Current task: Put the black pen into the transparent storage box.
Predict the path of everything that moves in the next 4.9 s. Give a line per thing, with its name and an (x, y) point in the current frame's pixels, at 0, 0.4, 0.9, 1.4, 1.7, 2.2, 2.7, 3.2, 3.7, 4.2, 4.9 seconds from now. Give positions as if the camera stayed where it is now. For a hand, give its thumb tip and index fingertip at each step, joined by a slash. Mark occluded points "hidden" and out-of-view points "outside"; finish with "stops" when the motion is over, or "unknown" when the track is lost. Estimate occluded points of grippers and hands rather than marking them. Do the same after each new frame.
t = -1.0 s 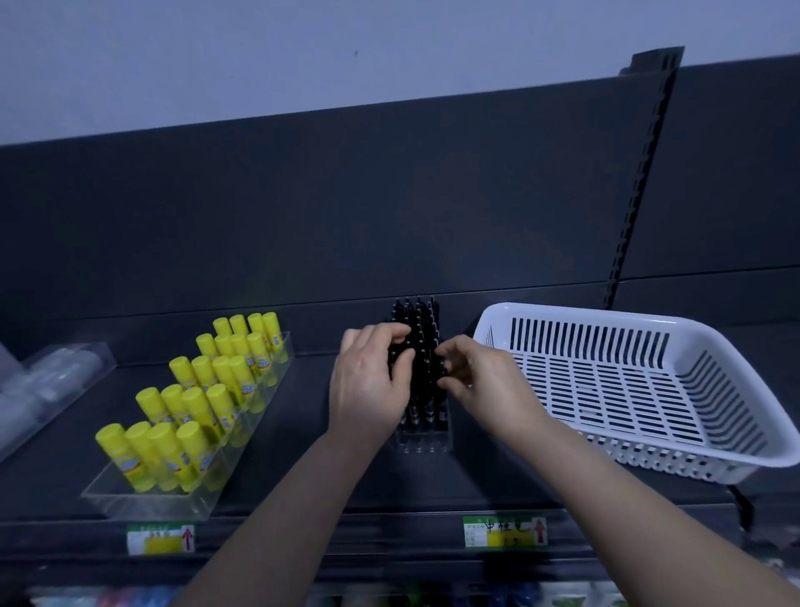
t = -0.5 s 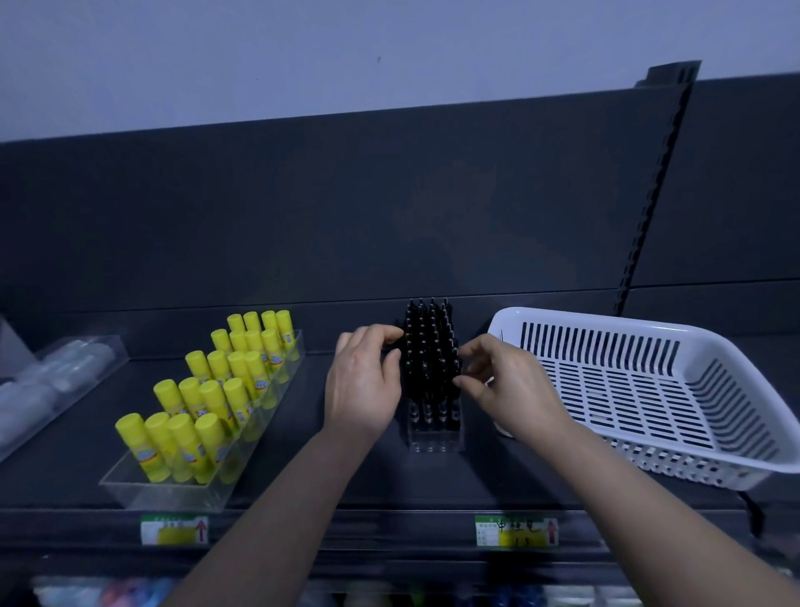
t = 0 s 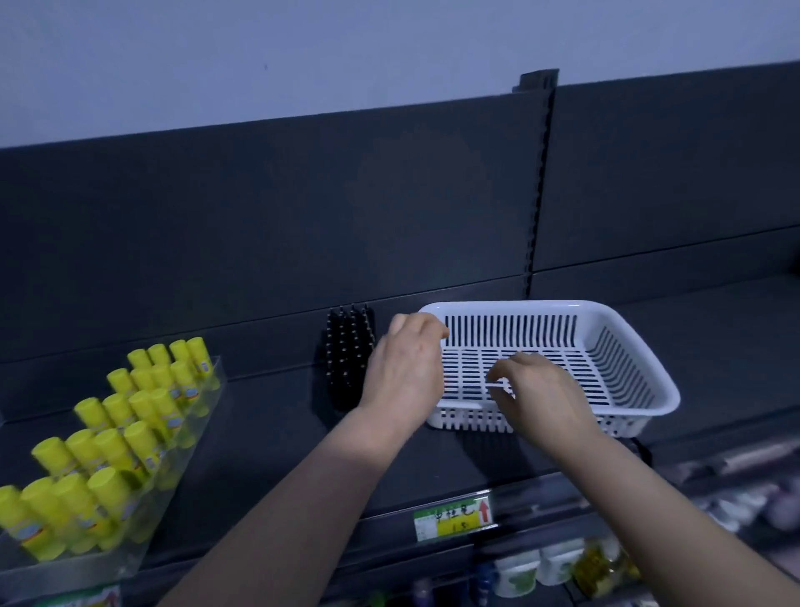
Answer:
white slotted plastic basket: (541, 364) (566, 352) (673, 333) (658, 332) stops
transparent box of black pens: (350, 363) (350, 363) (350, 363) (350, 363) (350, 363) (350, 363) (377, 376) (442, 370) (443, 377) (447, 380) (447, 387)
left hand: (426, 348)/(442, 330) (472, 365)/(454, 348) (606, 355)/(590, 331) (570, 370)/(539, 348) (427, 465)/(413, 465) (331, 453)/(313, 419) (362, 447)/(365, 434) (430, 442)/(410, 411) (431, 450)/(422, 431) (431, 456)/(432, 439) (424, 474)/(419, 439)
right hand: (490, 382)/(489, 374) (548, 394)/(544, 393) (722, 354)/(706, 358) (634, 350)/(617, 346) (489, 400)/(478, 398) (396, 439)/(395, 424) (411, 432)/(400, 409) (484, 431)/(469, 412) (488, 437)/(473, 410) (491, 441)/(475, 416) (501, 465)/(495, 431)

